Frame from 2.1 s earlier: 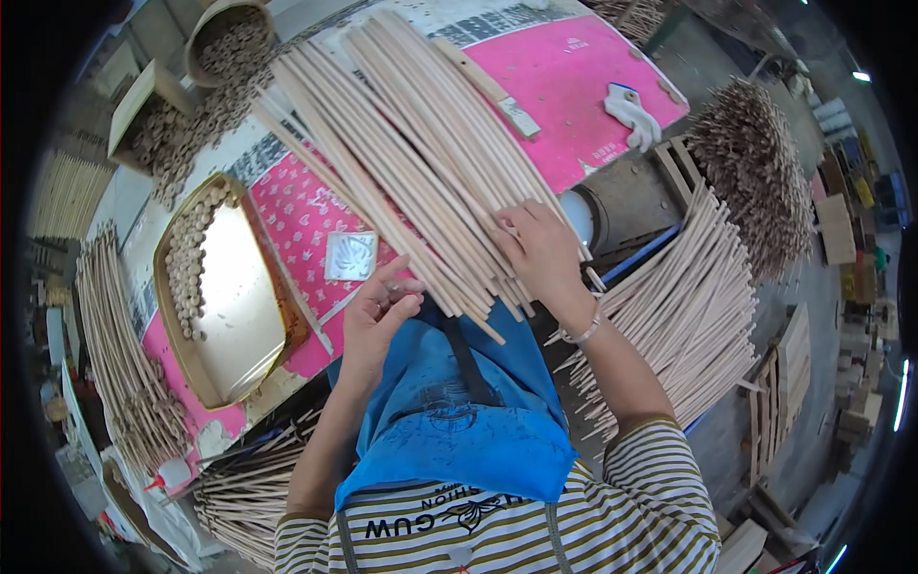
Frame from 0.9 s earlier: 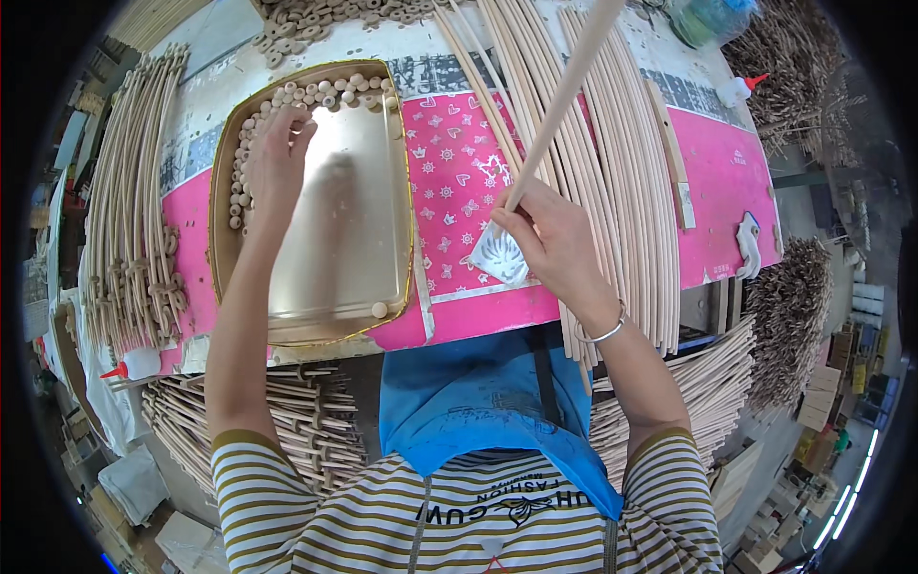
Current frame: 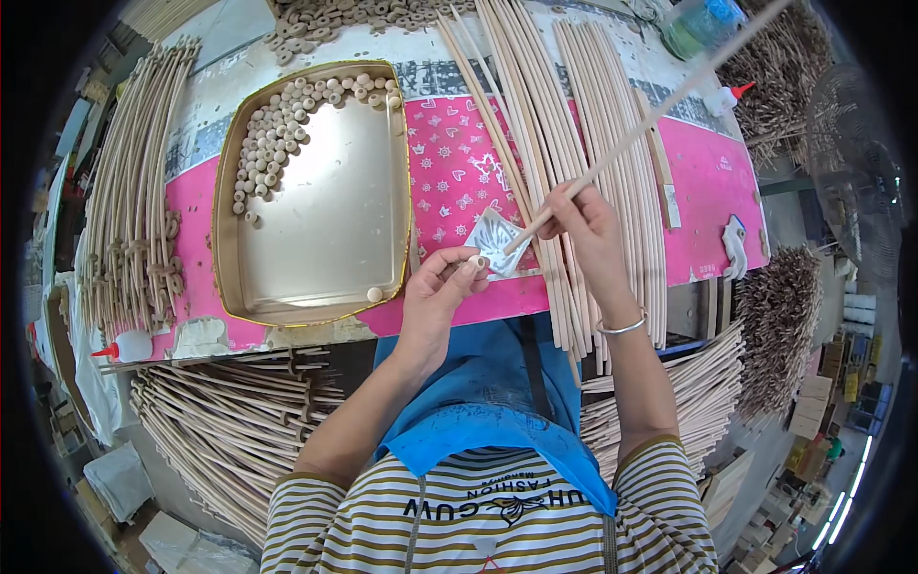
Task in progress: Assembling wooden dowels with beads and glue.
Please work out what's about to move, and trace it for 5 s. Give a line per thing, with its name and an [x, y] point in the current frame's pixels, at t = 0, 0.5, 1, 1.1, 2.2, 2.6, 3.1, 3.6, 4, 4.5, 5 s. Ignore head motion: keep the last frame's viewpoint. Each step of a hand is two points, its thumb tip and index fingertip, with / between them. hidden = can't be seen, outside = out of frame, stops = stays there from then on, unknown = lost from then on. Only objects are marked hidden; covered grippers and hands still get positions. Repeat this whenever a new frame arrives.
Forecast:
long pale wooden dowel: [641, 129] [668, 176] [680, 199] [690, 223] [601, 350] hidden hidden hidden hidden hidden hidden
small round wooden bead: [478, 263] [492, 260] [490, 269] [490, 273] [490, 166] hidden hidden hidden hidden hidden hidden
long pale wooden dowel: hidden hidden hidden hidden hidden hidden hidden hidden [675, 116] [593, 106] [537, 125]
small round wooden bead: hidden hidden hidden hidden hidden hidden hidden hidden hidden [482, 291] [469, 265]
left hand: [470, 263]/[478, 253] [482, 261]/[492, 252] [486, 272]/[491, 263] [487, 274]/[490, 265] [449, 130]/[468, 116] [616, 286]/[611, 241] [541, 334]/[553, 312] [324, 121]/[319, 107] [346, 101]/[336, 97] [480, 301]/[484, 283] [467, 274]/[468, 255]
right hand: [553, 197]/[547, 203] [584, 209]/[568, 216] [575, 232]/[564, 233] [580, 245]/[569, 243] [614, 395]/[619, 385] [648, 420]/[647, 415] [626, 279]/[628, 267] [603, 263]/[606, 264] [619, 220]/[612, 216] [496, 196]/[501, 194] [490, 213]/[496, 214]

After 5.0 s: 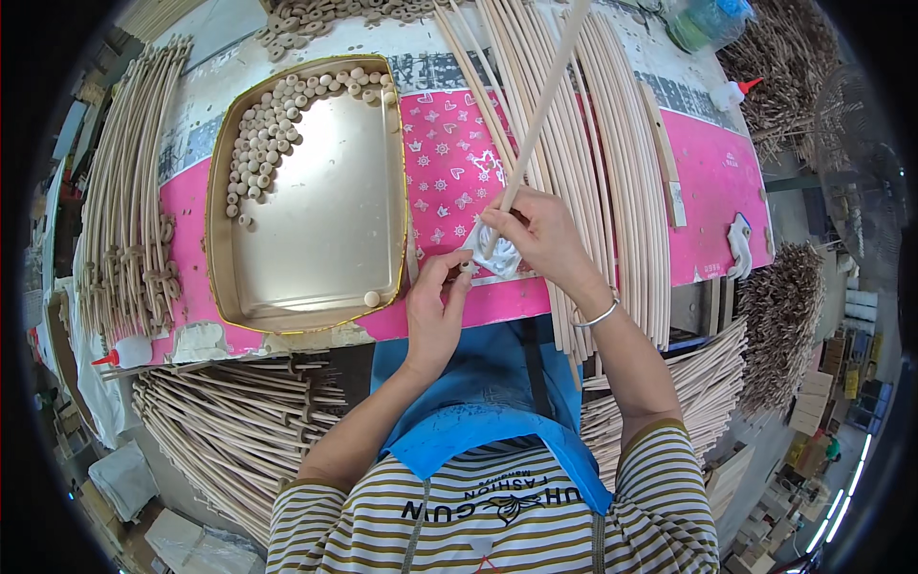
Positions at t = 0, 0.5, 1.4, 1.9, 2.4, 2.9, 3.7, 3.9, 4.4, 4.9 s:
long pale wooden dowel: [538, 122] [663, 148] [680, 169] [710, 233] [693, 319] [614, 350] [689, 386] hidden hidden hidden
small round wooden bead: [468, 267] [486, 261] [499, 280] [497, 286] [517, 269] [481, 176] hidden hidden hidden hidden
left hand: [466, 276]/[467, 257] [486, 269]/[487, 250] [499, 287]/[500, 268] [490, 291]/[497, 275] [536, 269]/[535, 231] [447, 144]/[469, 140] [559, 278]/[558, 242] [569, 279]/[570, 245] [547, 301]/[549, 270] [493, 355]/[505, 330]
right hand: [489, 215]/[495, 215] [581, 192]/[563, 211] [568, 222]/[551, 234] [567, 258]/[558, 261] [596, 296]/[577, 287] [635, 396]/[642, 389] [647, 422]/[648, 429] [645, 436]/[646, 440] [617, 465]/[621, 465] [633, 305]/[642, 296]

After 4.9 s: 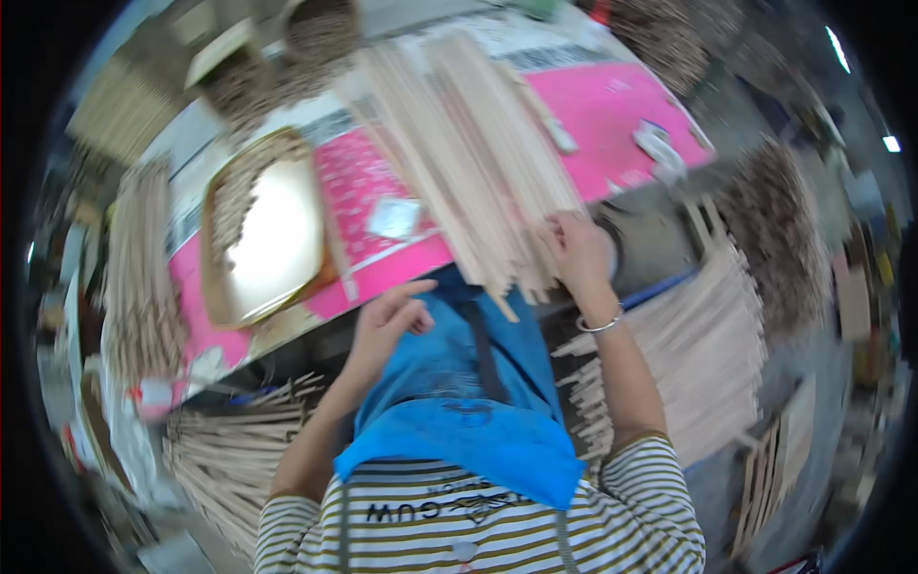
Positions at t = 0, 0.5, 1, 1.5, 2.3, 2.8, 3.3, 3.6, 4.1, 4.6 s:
long pale wooden dowel: hidden hidden [452, 63] [431, 86] [428, 107] [467, 93] [473, 93] [485, 89] [488, 103] [525, 164]
small round wooden bead: hidden hidden hidden [370, 242] [385, 243] [391, 226] [396, 229] [398, 230] [400, 232] [370, 216]
left hand: [414, 304]/[425, 285] [258, 224]/[254, 210] [262, 197]/[258, 191] [362, 246]/[356, 230] [385, 248]/[388, 238] [381, 227]/[394, 220] [387, 231]/[398, 220] [390, 233]/[400, 222] [392, 234]/[402, 223] [382, 211]/[383, 196]
right hand: [554, 235]/[561, 226] [548, 192]/[543, 193] [404, 176]/[407, 175] [392, 185]/[396, 183] [409, 174]/[410, 181] [437, 146]/[429, 159] [437, 152]/[429, 166] [435, 156]/[429, 168] [441, 163]/[436, 176] [435, 199]/[429, 202]

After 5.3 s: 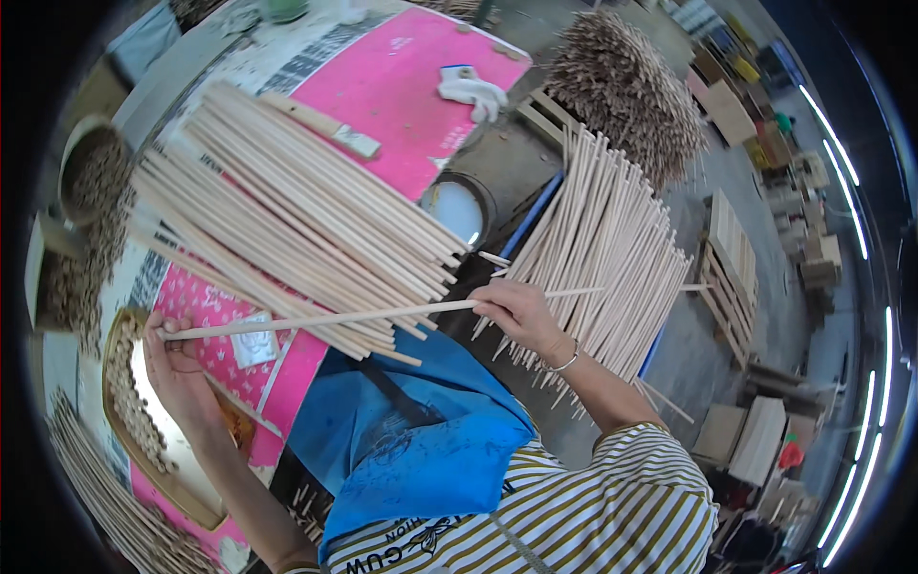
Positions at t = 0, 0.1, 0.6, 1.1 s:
long pale wooden dowel: [387, 313] [408, 308] hidden hidden
small round wooden bead: [162, 336] [189, 297] hidden hidden
left hand: [153, 335]/[162, 308] [171, 297]/[181, 269] [303, 326]/[304, 297] [257, 405]/[252, 378]
right hand: [478, 309]/[479, 300] [496, 316]/[496, 310] [622, 275]/[630, 270] [340, 277]/[347, 266]

